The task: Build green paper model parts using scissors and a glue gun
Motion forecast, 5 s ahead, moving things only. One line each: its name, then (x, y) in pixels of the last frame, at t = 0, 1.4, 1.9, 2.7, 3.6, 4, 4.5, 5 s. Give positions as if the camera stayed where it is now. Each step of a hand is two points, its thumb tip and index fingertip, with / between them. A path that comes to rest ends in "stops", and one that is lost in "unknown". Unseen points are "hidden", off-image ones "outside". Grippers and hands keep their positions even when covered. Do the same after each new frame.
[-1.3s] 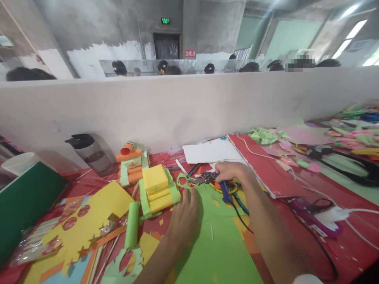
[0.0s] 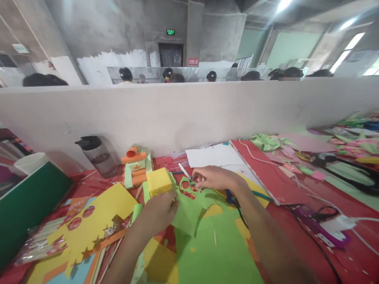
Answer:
green paper tube with yellow end: (136, 212) (136, 212) (133, 242) (126, 251) (135, 242) (134, 238) (135, 242) (150, 244)
light green pen: hidden hidden hidden hidden (182, 214) (178, 218) (186, 193) (190, 193)
small green paper square: (188, 215) (201, 241) stops
left hand: (174, 204)/(173, 209) (124, 212)/(125, 209) (137, 216)/(141, 216) (113, 247)/(140, 233) (143, 236)/(150, 219) (145, 234)/(148, 217) (138, 239)/(147, 222) (147, 243)/(156, 227)
right hand: (197, 188)/(195, 181) (185, 186)/(183, 183) (185, 185)/(183, 184) (152, 239)/(142, 238) (182, 213)/(179, 207) (175, 222)/(177, 229) (185, 200)/(184, 208) (188, 199)/(187, 204)

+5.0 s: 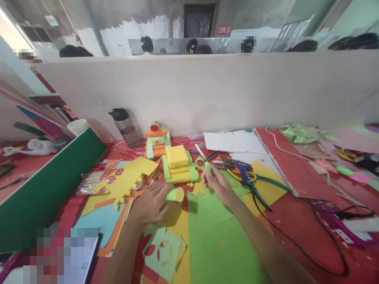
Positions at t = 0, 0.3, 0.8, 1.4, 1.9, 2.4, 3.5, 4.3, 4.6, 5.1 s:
green paper tube with yellow end: (175, 195) (176, 195) (161, 176) (180, 183) (181, 153) (168, 161) (170, 163) stops
light green pen: (207, 168) (212, 165) (201, 172) (223, 165) (207, 152) (195, 179) (182, 165) (183, 185) (183, 185) (189, 188)
yellow and green paper tank model: (179, 165) (179, 165) (178, 165) (195, 163) (190, 140) stops
small green paper square: (213, 208) (213, 208) (213, 208) (213, 208) (213, 208) (219, 210) (178, 187) (175, 184) (173, 187) (173, 187)
left hand: (166, 199)/(174, 189) (166, 201)/(174, 192) (166, 180)/(164, 178) (185, 186)/(182, 172) (184, 157)/(182, 148) (171, 165)/(170, 161) (163, 166)/(168, 155) (159, 174)/(174, 157) stops
right hand: (205, 172)/(203, 176) (208, 169)/(207, 169) (195, 175)/(194, 175) (214, 174)/(220, 174) (203, 153)/(203, 150) (205, 212)/(206, 197) (181, 177)/(181, 174) (181, 201)/(179, 193) (186, 191)/(182, 193) (190, 200)/(188, 199)

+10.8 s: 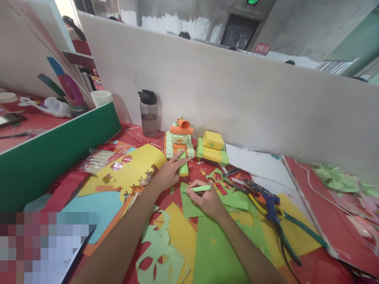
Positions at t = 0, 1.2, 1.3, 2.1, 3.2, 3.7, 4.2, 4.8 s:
green paper tube with yellow end: hidden (185, 166) (185, 165) (177, 184) (184, 183) stops
light green pen: (199, 189) (206, 182) (206, 182) (201, 186) (258, 167) (263, 163) (280, 164) (266, 169)
small green paper square: (195, 200) (195, 200) (195, 200) (199, 203) hidden hidden (225, 273) (225, 273)
long green paper strip: (237, 203) (237, 203) (237, 203) (237, 203) (237, 203) (237, 203) (237, 203) (207, 198)
right hand: (188, 189)/(190, 194) (196, 179)/(194, 182) (197, 179)/(193, 180) (194, 209)/(194, 189) (249, 161)/(235, 158) (251, 162)/(243, 165) (266, 163)/(257, 164) (254, 170)/(244, 170)

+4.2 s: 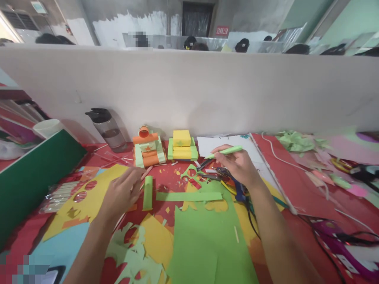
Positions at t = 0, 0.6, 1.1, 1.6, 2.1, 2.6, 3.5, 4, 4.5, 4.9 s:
light green pen: (225, 152) (214, 161) (211, 162) (211, 158) (197, 168) (195, 169) (188, 175) (185, 180) (175, 185) (175, 185)
small green paper square: (197, 270) (197, 270) (197, 270) (197, 270) (197, 270) (197, 270) (197, 270) (197, 270) (197, 270) (202, 253)
left hand: (139, 179)/(145, 174) (205, 216)/(214, 208) (209, 205)/(210, 202) (176, 174)/(178, 178) (177, 177)/(181, 175) (182, 170)/(188, 167) (179, 164)/(188, 161) (176, 170)/(178, 167) (180, 233)/(186, 233) (180, 235)/(179, 234)
right hand: (214, 153)/(212, 155) (203, 164)/(200, 165) (200, 165)/(198, 168) (203, 158)/(206, 160) (194, 168)/(192, 168) (191, 171)/(189, 167) (180, 171)/(185, 173) (181, 180)/(176, 176) (184, 177)/(180, 178) (184, 176)/(181, 179)

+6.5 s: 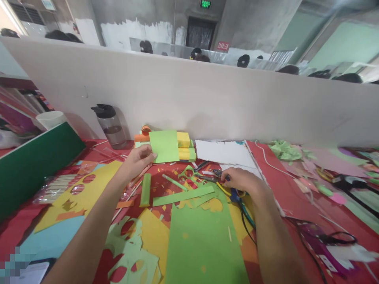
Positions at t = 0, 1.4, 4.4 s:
small green paper square: (164, 146) (164, 146) (153, 141)
yellow-handled scissors: (226, 189) (226, 189) (176, 176)
blue glue gun: (233, 189) (231, 168) (220, 178)
left hand: (158, 155)/(151, 159) (157, 155)/(150, 159) (168, 151)/(170, 156)
right hand: (227, 184)/(222, 182) (233, 174)/(232, 164) (176, 172)/(175, 170)

